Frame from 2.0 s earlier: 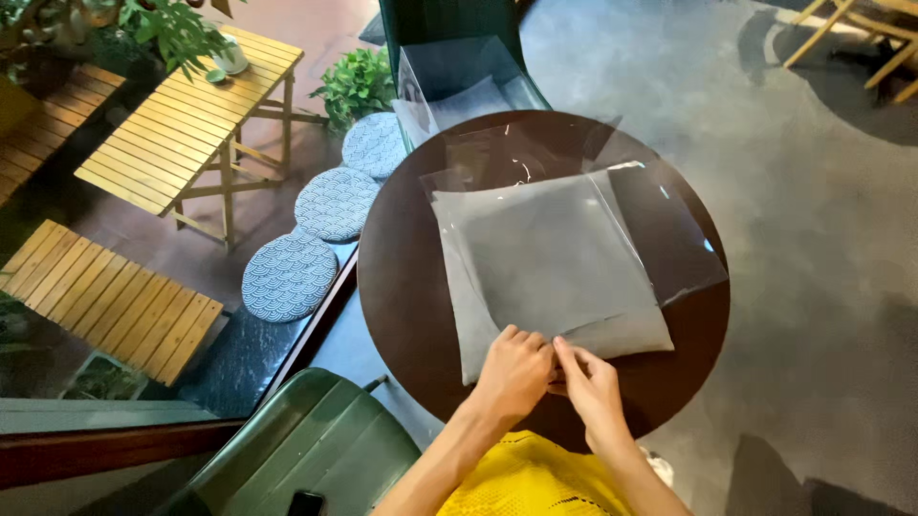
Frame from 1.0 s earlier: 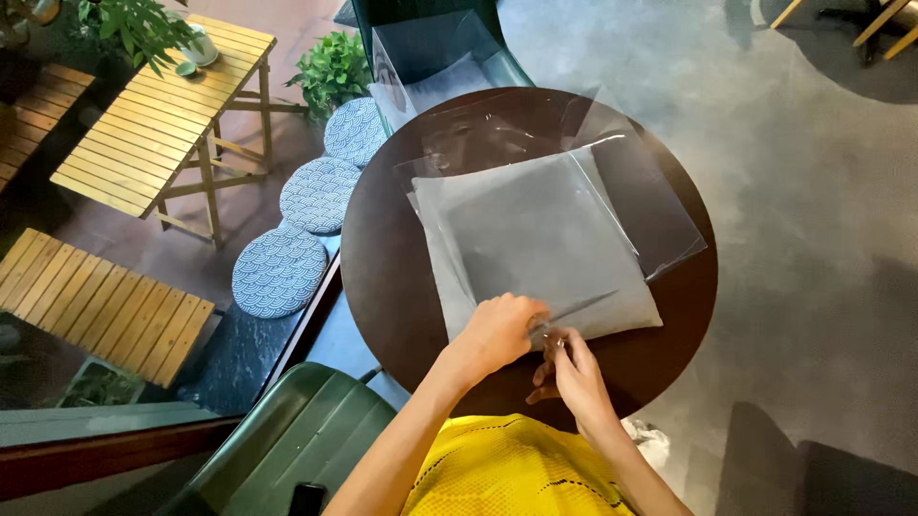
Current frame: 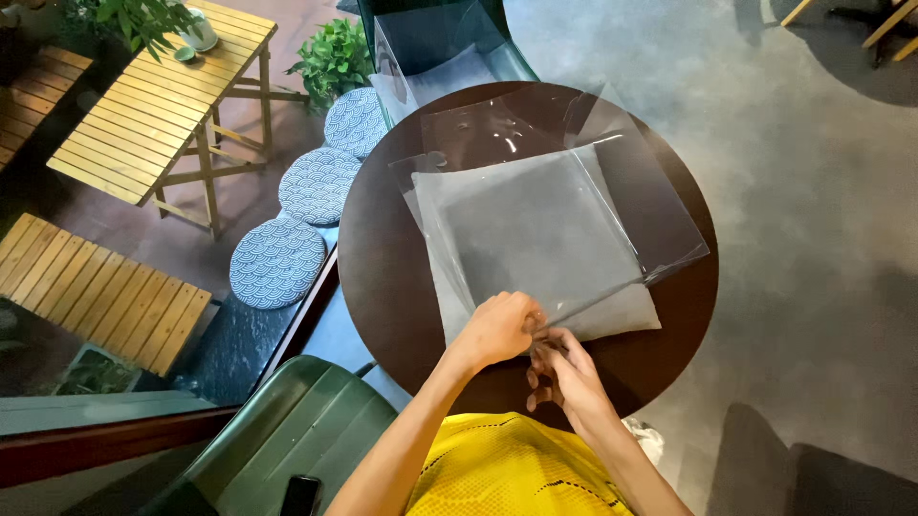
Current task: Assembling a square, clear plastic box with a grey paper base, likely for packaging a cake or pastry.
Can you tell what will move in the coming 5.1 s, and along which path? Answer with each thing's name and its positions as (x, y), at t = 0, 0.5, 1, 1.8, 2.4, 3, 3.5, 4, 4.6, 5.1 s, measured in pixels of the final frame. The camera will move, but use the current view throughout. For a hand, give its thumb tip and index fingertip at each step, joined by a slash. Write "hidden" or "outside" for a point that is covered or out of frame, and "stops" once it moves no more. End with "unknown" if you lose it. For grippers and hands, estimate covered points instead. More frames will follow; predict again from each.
left hand: (517, 327)/(518, 333) (516, 338)/(524, 340) (514, 335)/(514, 341) (518, 350)/(530, 350) (516, 341)/(529, 344) (521, 341)/(534, 340) (516, 340)/(539, 335) (518, 342)/(536, 342) (522, 337)/(534, 348) (551, 358)/(538, 340)

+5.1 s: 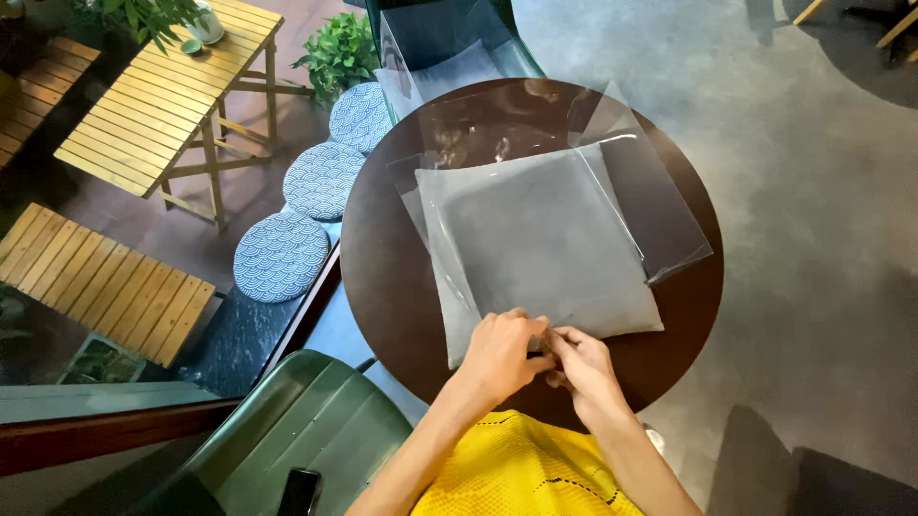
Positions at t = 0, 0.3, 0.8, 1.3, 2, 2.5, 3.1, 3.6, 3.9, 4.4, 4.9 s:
clear plastic folding box: (542, 212) (541, 210) (543, 211) (540, 211) (541, 209) (543, 209) (546, 210) (544, 212) (549, 217) (529, 209) (549, 262)
left hand: (551, 358)/(539, 340) (537, 332)/(535, 341) (526, 335)/(533, 348) (528, 338)/(529, 345) (538, 318)/(540, 340) (542, 317)/(539, 340) (534, 329)/(533, 348) (547, 347)/(548, 333) (550, 330)/(545, 339) (590, 343)/(579, 350) (381, 290)/(347, 256)
right hand: (544, 331)/(544, 341) (553, 334)/(545, 328) (556, 337)/(545, 343) (560, 326)/(557, 338) (548, 331)/(546, 334) (547, 334)/(548, 345) (546, 334)/(548, 344) (551, 330)/(551, 336) (605, 312)/(614, 313) (619, 288)/(614, 265) (656, 246)/(671, 226)

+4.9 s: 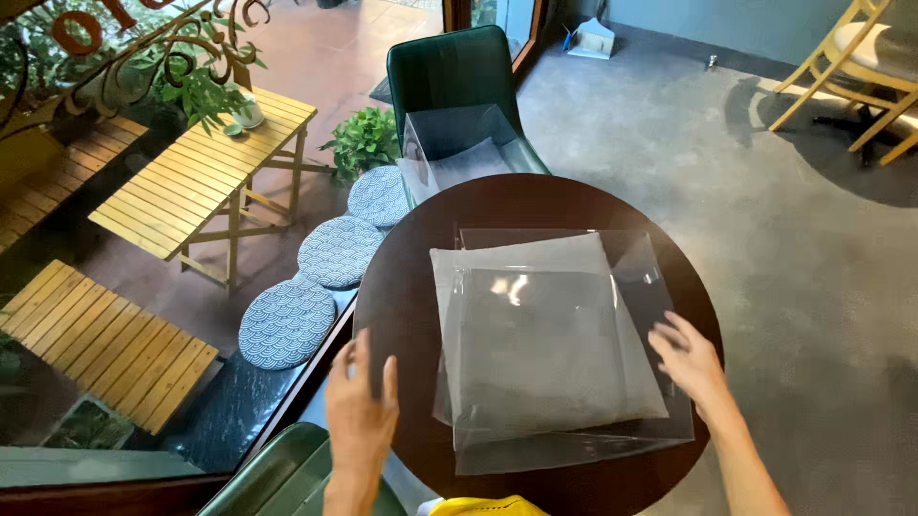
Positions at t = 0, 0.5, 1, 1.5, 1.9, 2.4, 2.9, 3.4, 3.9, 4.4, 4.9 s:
clear plastic folding box: (552, 341) (541, 324) (538, 293) (539, 303) (516, 334) (510, 331) (538, 319) (544, 319) (520, 285) stops
left hand: (394, 362)/(365, 329) (443, 373)/(442, 342) (422, 395)/(471, 331) (431, 359)/(439, 361) (485, 463)/(462, 459) (514, 450)/(488, 455) (554, 419)/(533, 413) (559, 377)/(549, 381) (536, 359)/(526, 362) (569, 354)/(543, 361) (559, 347)/(530, 359)
right hand: (652, 330)/(665, 312) (661, 342)/(654, 339) (522, 390)/(511, 382) (593, 401)/(562, 405) (602, 356)/(600, 369) (629, 338)/(616, 330) (591, 455)/(576, 422) (632, 438)/(632, 431) (599, 354)/(597, 351) (604, 388)/(611, 386) (607, 397)/(606, 388)

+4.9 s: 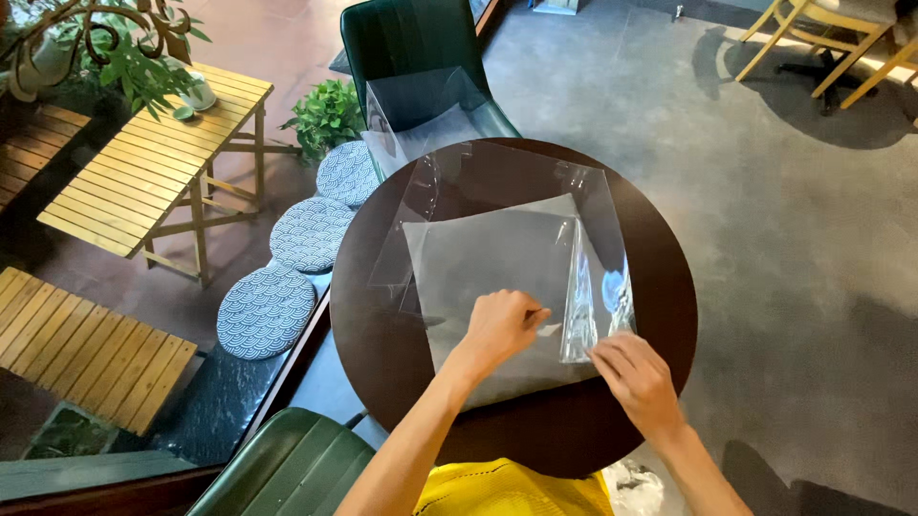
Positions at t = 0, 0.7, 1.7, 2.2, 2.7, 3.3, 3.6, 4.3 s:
left hand: (544, 311)/(516, 326) (525, 292)/(499, 299) (564, 331)/(554, 353) (567, 335)/(551, 354) (571, 334)/(546, 356) (547, 365)/(548, 365) (536, 373)/(550, 368) (536, 369)/(538, 379)
right hand: (593, 356)/(592, 346) (636, 362)/(631, 364) (564, 372)/(572, 373) (565, 369)/(577, 374) (566, 371)/(567, 370) (565, 372)/(566, 372) (563, 374)/(569, 376) (561, 371)/(572, 379)

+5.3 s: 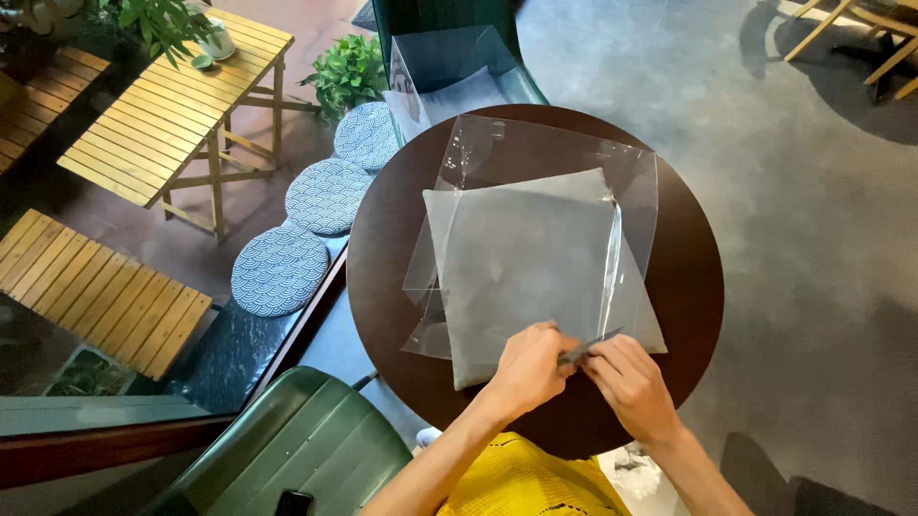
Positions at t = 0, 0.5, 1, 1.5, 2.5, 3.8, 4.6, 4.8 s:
left hand: (563, 365)/(566, 368) (584, 376)/(573, 368) (581, 365)/(567, 364) (573, 328)/(576, 331) (573, 315)/(582, 316) (556, 322)/(592, 324) (577, 332)/(591, 327) (555, 303)/(563, 279)
right hand: (583, 359)/(586, 363) (584, 363)/(594, 378) (591, 351)/(600, 370) (599, 352)/(583, 337) (587, 337)/(589, 318) (599, 335)/(593, 332) (602, 334)/(605, 306) (652, 308)/(699, 297)

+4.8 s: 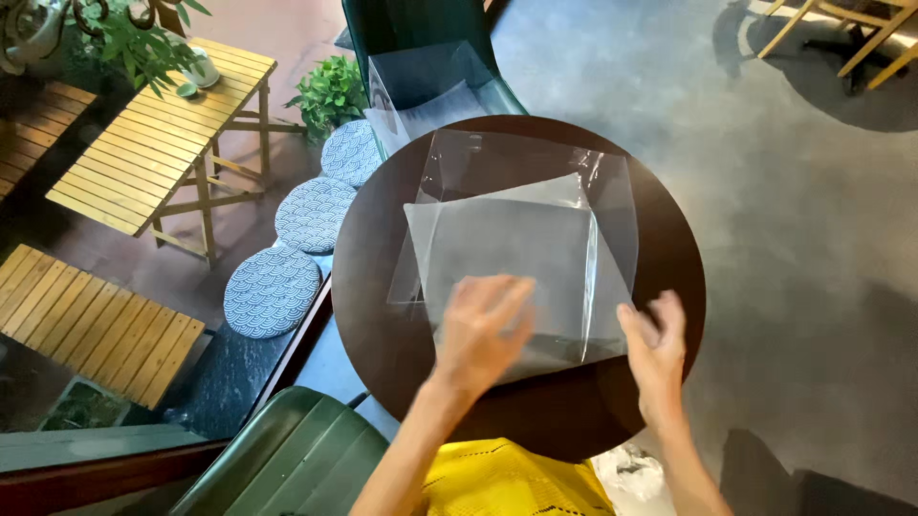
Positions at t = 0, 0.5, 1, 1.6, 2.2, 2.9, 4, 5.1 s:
clear plastic folding box: (515, 247) (518, 231) (515, 225) (514, 236) (512, 239) (507, 244) (536, 233) (518, 239)
left hand: (527, 308)/(532, 283) (419, 325)/(431, 316) (438, 301)/(447, 293) (453, 379)/(455, 364) (466, 401)/(466, 372) (459, 394)/(456, 368) (427, 310)/(427, 305) (428, 335)/(435, 334)
right hand: (623, 308)/(671, 294) (640, 259)/(637, 240) (487, 323)/(493, 329) (462, 363)/(455, 363) (456, 369)/(463, 373) (470, 334)/(470, 341) outside (490, 292)/(488, 293)

